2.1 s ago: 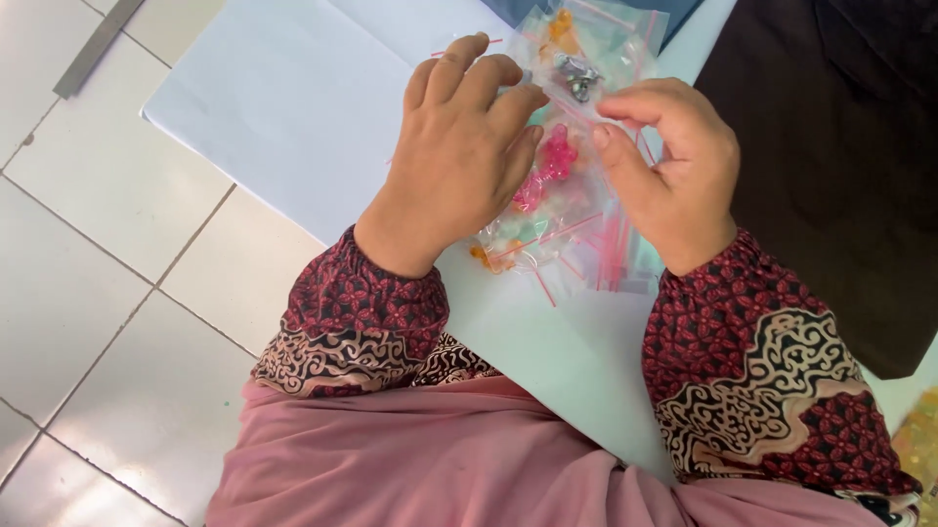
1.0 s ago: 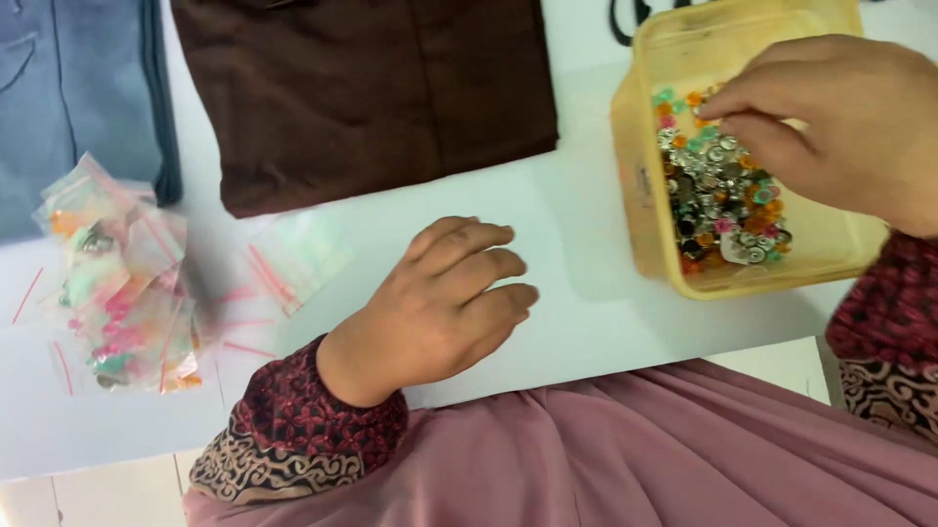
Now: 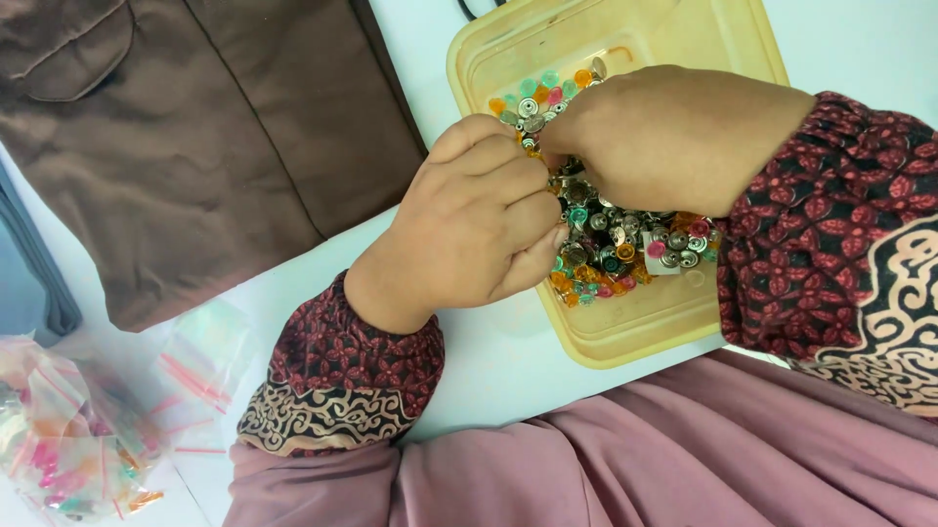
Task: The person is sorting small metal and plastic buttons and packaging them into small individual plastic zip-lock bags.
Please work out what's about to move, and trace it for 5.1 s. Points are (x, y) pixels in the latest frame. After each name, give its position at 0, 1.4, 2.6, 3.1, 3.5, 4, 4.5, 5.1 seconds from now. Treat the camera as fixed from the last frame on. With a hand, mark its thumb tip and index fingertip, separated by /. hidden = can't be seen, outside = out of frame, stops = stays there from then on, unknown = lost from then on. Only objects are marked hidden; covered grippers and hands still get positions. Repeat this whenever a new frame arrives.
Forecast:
silver metal button: hidden (449, 391) (382, 349) stops
left hand: (564, 217)/(532, 220) (451, 418)/(436, 420) (346, 400)/(353, 403) (341, 399)/(344, 403) (311, 400)/(320, 401) (342, 428)/(344, 428) (495, 332)/(483, 331) (498, 309)/(494, 310)
right hand: (621, 160)/(584, 178) (495, 388)/(516, 398) (431, 440)/(443, 438) (592, 358)/(606, 384) unknown

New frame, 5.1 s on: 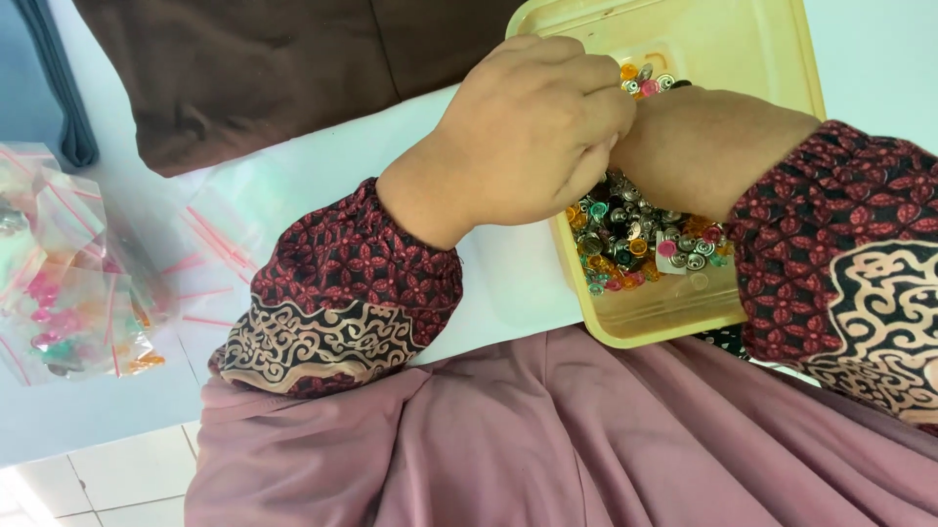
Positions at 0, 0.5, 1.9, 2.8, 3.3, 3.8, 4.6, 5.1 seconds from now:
silver metal button: hidden hidden hidden (461, 355) (456, 274) (452, 203) stops
left hand: (605, 129)/(596, 136) (605, 121)/(611, 132) (602, 121)/(637, 107) (415, 230)/(418, 222) (417, 217)/(413, 215) (407, 206)/(411, 197) outside outside
right hand: (666, 148)/(661, 165) (667, 159)/(656, 166) (639, 146)/(677, 157) (461, 370)/(445, 362) (435, 191)/(430, 205) (450, 205)/(441, 212) outside/(741, 22) outside/(709, 18)

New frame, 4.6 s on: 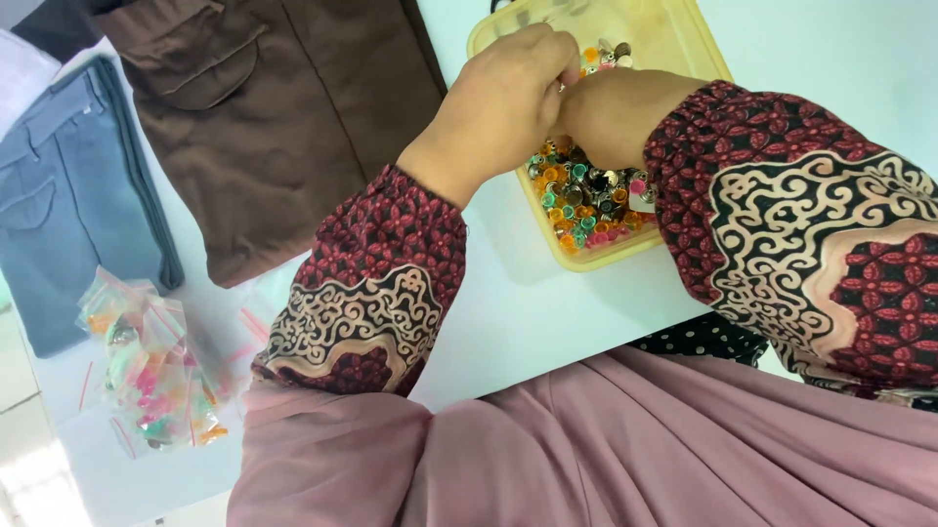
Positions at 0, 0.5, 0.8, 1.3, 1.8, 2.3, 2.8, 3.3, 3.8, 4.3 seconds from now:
silver metal button: hidden hidden hidden (525, 105) (494, 173) (417, 236) (371, 272) (379, 270) (389, 267) hidden
left hand: (545, 85)/(561, 85) (538, 86)/(562, 80) (528, 82)/(543, 58) (522, 113)/(530, 92) (495, 177)/(508, 164) (427, 233)/(430, 234) (379, 272)/(373, 272) (400, 272)/(396, 268) (397, 287)/(394, 275) (526, 115)/(546, 135)
right hand: (609, 106)/(614, 121) (588, 108)/(598, 117) (566, 63)/(549, 65) (546, 93)/(546, 90) (616, 133)/(573, 146) (520, 139)/(514, 137) (403, 265)/(400, 264) (400, 254)/(405, 254) (404, 292)/(406, 292) (596, 97)/(599, 106)

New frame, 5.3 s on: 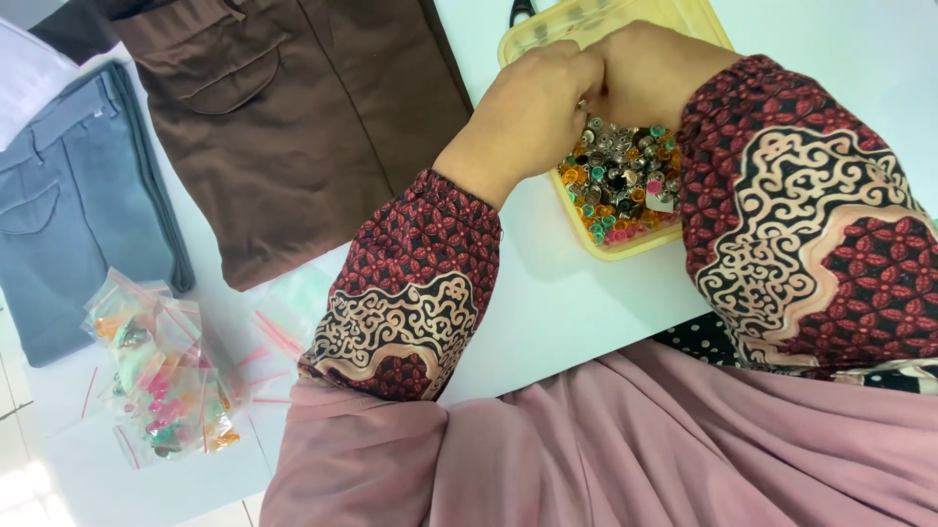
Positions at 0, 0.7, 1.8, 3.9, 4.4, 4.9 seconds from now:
silver metal button: hidden hidden (453, 255) (393, 281) stops
left hand: (566, 104)/(588, 100) (574, 95)/(585, 94) (462, 254)/(474, 229) (262, 300)/(256, 297) (205, 312)/(192, 296) (172, 329)/(170, 311)
right hand: (601, 93)/(606, 104) (607, 123)/(614, 127) unknown

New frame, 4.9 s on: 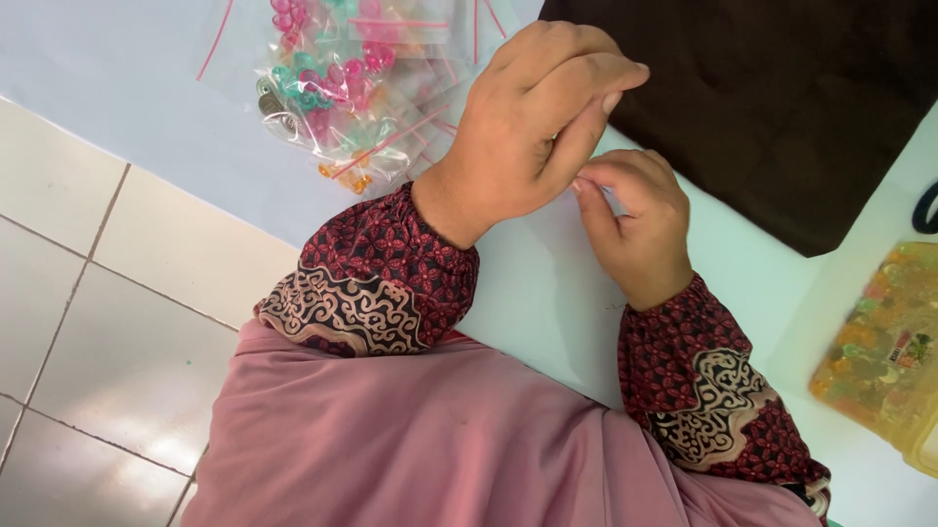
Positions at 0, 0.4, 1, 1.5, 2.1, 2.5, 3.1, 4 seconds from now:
small clear zip-lock bag: hidden (733, 190) (780, 201) (774, 152) (759, 181) (765, 190) (755, 189) (735, 172)
left hand: (593, 85)/(639, 76) (735, 184)/(757, 156) (752, 216)/(782, 202) (732, 212)/(776, 200) (723, 228)/(748, 210) (719, 211)/(741, 212) (711, 232)/(730, 219) (700, 229)/(719, 219)
right hand: (589, 178)/(583, 177) (739, 210)/(735, 202) (733, 220)/(735, 214) (746, 210)/(736, 213) (725, 212)/(723, 222) (711, 217)/(717, 220) (706, 215)/(713, 221) (723, 217)/(714, 232)

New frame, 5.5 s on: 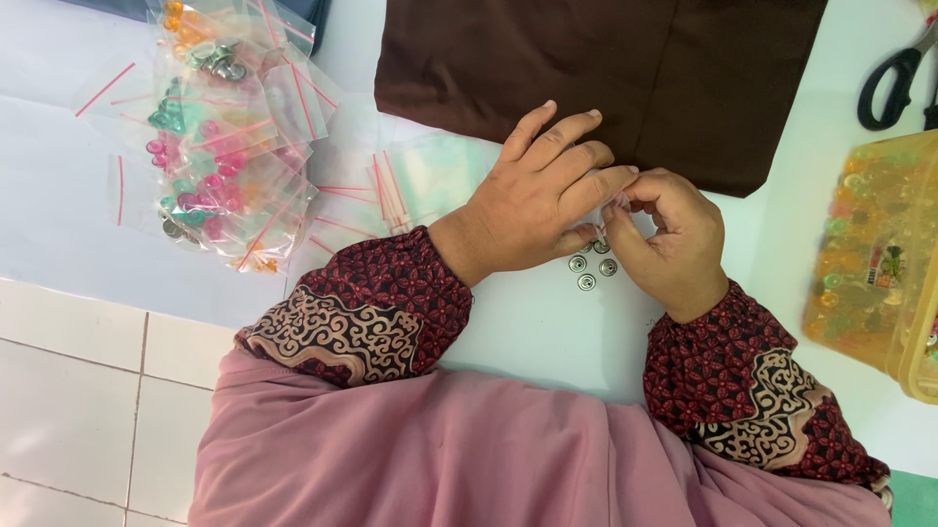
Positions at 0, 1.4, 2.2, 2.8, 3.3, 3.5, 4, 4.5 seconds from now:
small clear zip-lock bag: (613, 212) (586, 183) (585, 186) (572, 152) (591, 199) (596, 210) (577, 163) (602, 222)
silver metal button: (601, 244) (601, 244) (601, 244) (604, 246) (646, 217) (607, 210) hidden hidden
silver metal button: hidden (573, 241) (573, 241) (573, 241) hidden hidden hidden (633, 228)
left hand: (604, 203)/(631, 170) (605, 207)/(604, 156) (599, 210)/(603, 161) (596, 187)/(595, 129) (608, 231)/(615, 172) (613, 238)/(623, 181) (603, 195)/(603, 136) (618, 250)/(631, 194)
right hand: (612, 204)/(618, 204) (624, 227)/(633, 211) (622, 229)/(612, 232) (608, 247)/(608, 235) (651, 214)/(648, 222) (643, 218)/(650, 221) (573, 249)/(574, 242) (641, 224)/(650, 222)

